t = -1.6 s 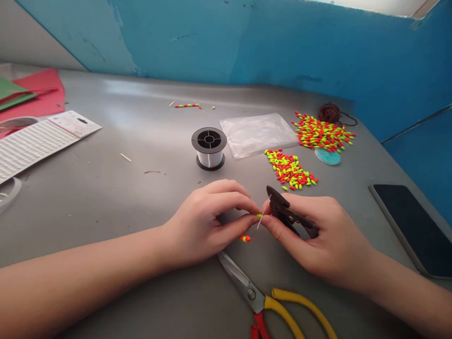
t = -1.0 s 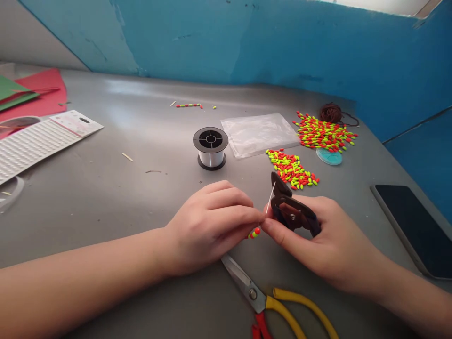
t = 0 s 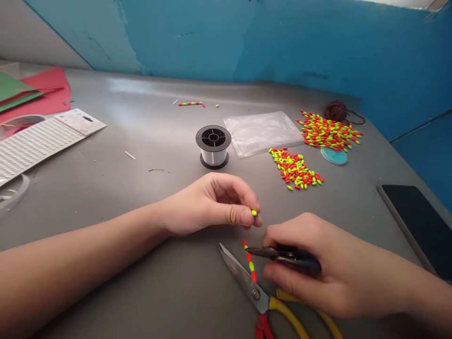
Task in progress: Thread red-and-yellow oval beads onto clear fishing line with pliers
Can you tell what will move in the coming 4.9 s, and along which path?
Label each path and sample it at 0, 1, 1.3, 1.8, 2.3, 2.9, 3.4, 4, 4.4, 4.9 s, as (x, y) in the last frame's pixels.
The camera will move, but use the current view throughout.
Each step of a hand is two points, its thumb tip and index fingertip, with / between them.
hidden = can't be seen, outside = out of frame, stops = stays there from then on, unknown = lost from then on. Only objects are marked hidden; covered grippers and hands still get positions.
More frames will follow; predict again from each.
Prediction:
dark pliers with blue handles: (284, 255) (277, 202) (275, 202) (284, 201) (286, 197) (281, 200) (280, 201) (282, 201) (281, 203) (290, 239)
strand of red and yellow beads on clear line: (251, 263) (259, 181) (265, 182) (260, 194) (254, 192) (255, 189) (254, 189) (254, 192) (252, 217) (250, 250)
yellow oval bead: (254, 213) (247, 178) (248, 179) (245, 188) (249, 197) (250, 197) (251, 199) (252, 202) (252, 206) (251, 195)
left hand: (256, 220)/(256, 212) (252, 184)/(245, 180) (253, 185)/(246, 180) (252, 194)/(246, 191) (255, 202)/(251, 200) (257, 201)/(249, 199) (257, 204)/(253, 202) (257, 208)/(254, 205) (258, 211)/(253, 208) (257, 201)/(248, 196)
right hand: (273, 266)/(295, 275) (281, 200)/(290, 203) (279, 208)/(289, 205) (281, 201)/(288, 204) (280, 199)/(287, 200) (275, 202)/(281, 200) (274, 205)/(278, 201) (274, 205)/(280, 204) (273, 207)/(277, 206) (278, 253)/(310, 259)

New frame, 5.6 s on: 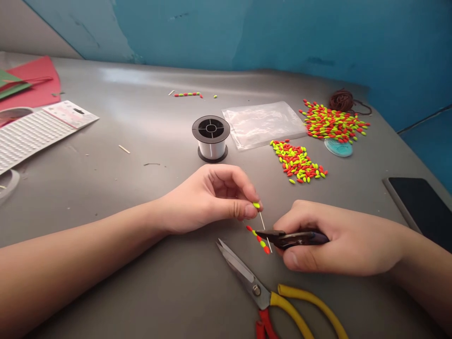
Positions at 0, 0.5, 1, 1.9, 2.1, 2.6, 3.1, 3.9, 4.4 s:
dark pliers with blue handles: (292, 238) (291, 238) (288, 236) (280, 206) (277, 208) (276, 206) (276, 205) (275, 205) (277, 194)
strand of red and yellow beads on clear line: (258, 239) (259, 239) (257, 237) (250, 225) (249, 224) (249, 224) (249, 224) (247, 227) (236, 213)
yellow oval bead: (256, 205) (256, 208) (257, 210) (259, 188) (256, 190) (256, 192) (255, 193) (253, 194) (240, 170)
left hand: (262, 213)/(254, 204) (261, 215)/(255, 205) (261, 216)/(258, 206) (259, 185)/(258, 182) (267, 201)/(261, 194) (268, 201)/(252, 198) (270, 205)/(251, 200) (262, 203)/(247, 203) (249, 172)/(239, 176)
right hand: (282, 266)/(312, 258) (281, 266)/(314, 254) (280, 265)/(306, 256) (286, 210)/(295, 216) (284, 210)/(290, 216) (280, 205)/(286, 212) (279, 203)/(284, 210) (278, 202)/(283, 209) (283, 197)/(278, 189)

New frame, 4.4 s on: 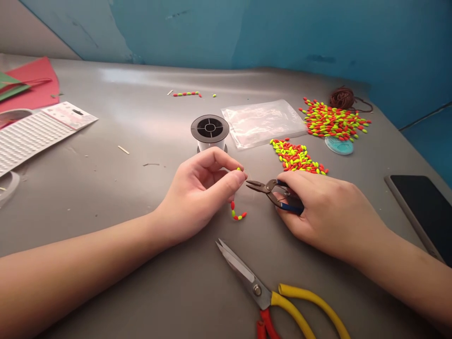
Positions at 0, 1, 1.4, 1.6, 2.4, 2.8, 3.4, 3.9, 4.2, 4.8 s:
dark pliers with blue handles: (277, 193) (282, 199) (285, 196) (285, 193) (281, 206) (280, 203) (282, 193) (293, 181) stops
strand of red and yellow beads on clear line: (235, 213) (242, 216) (241, 214) (239, 213) (243, 220) (242, 218) (237, 211) (251, 192) stops
yellow oval bead: (239, 169) hidden hidden hidden hidden hidden hidden (261, 171) stops
left hand: (249, 172)/(239, 176) (264, 195)/(246, 195) (255, 185)/(239, 193) (254, 188)/(240, 194) (258, 191)/(240, 201) (255, 189)/(239, 198) (256, 185)/(241, 197) (244, 222)/(261, 175) (246, 223)/(261, 177) (252, 205)/(260, 178)
right hand: (283, 196)/(278, 188) (277, 202)/(281, 209) (275, 202)/(287, 215) (277, 201)/(296, 216) (272, 216)/(292, 233) (270, 214)/(287, 230) (266, 204)/(291, 222) (269, 185)/(293, 203) (268, 185)/(293, 202) (266, 190)/(291, 201)

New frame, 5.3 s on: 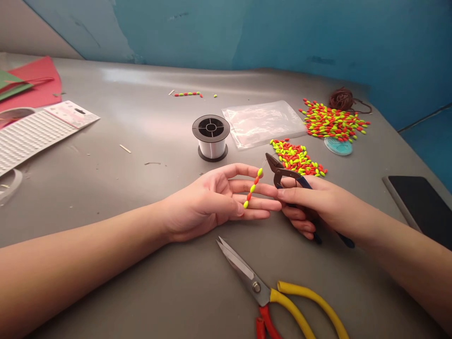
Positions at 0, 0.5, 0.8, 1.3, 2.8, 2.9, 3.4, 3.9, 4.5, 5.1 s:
yellow oval bead: (260, 172) (263, 174) (263, 173) (266, 169) (268, 168) (268, 168) (269, 167) (269, 167) (269, 168) (267, 172)
left hand: (250, 213)/(260, 177) (254, 213)/(261, 180) (257, 209)/(262, 182) (255, 213)/(264, 184) (258, 196)/(262, 181) (258, 198)/(262, 182) (256, 200)/(262, 184) (258, 199)/(260, 182) (260, 199)/(259, 185) (259, 188)/(262, 186)

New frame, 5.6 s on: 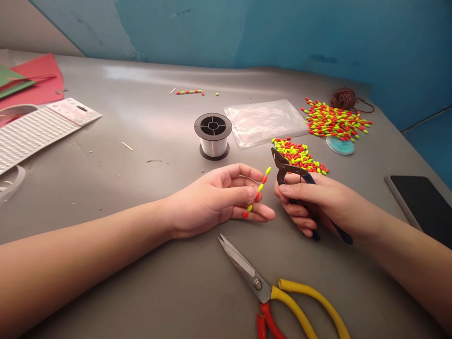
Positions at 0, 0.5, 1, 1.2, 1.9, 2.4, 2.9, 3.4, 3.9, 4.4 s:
yellow oval bead: (268, 170) (269, 169) (268, 171) (268, 173) (265, 174) (268, 169) (265, 175) (262, 178) (264, 176) (266, 176)
left hand: (264, 193)/(263, 181) (263, 194)/(261, 185) (261, 189)/(264, 184) (265, 186)/(263, 191) (263, 183)/(256, 197) (264, 186)/(258, 200) (264, 180)/(264, 192) (264, 183)/(253, 196) stops
right hand: (271, 184)/(294, 198) (274, 184)/(295, 197) (270, 186)/(294, 196) (271, 194)/(296, 196) (271, 195)/(294, 197) (272, 184)/(294, 200) (269, 196)/(294, 199) stops

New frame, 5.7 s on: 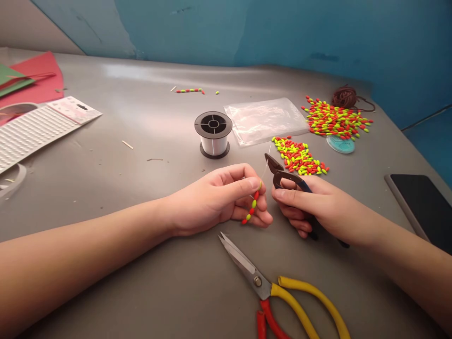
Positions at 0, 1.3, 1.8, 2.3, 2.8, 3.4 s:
dark pliers with blue handles: (290, 183) (293, 177) (293, 178) (317, 159) (303, 164) (304, 161)
strand of red and yellow beads on clear line: (254, 202) (256, 195) (255, 195) (277, 166) (279, 177) (280, 175)
left hand: (262, 179)/(254, 195) (259, 201)/(265, 180) (261, 200)/(263, 179) (235, 181)/(249, 180) (234, 184)/(246, 186) (235, 185)/(246, 192)
right hand: (266, 198)/(291, 203) (269, 184)/(295, 197) (269, 185)/(294, 197) (300, 178)/(301, 168) (301, 178)/(309, 180) (302, 173)/(305, 175)

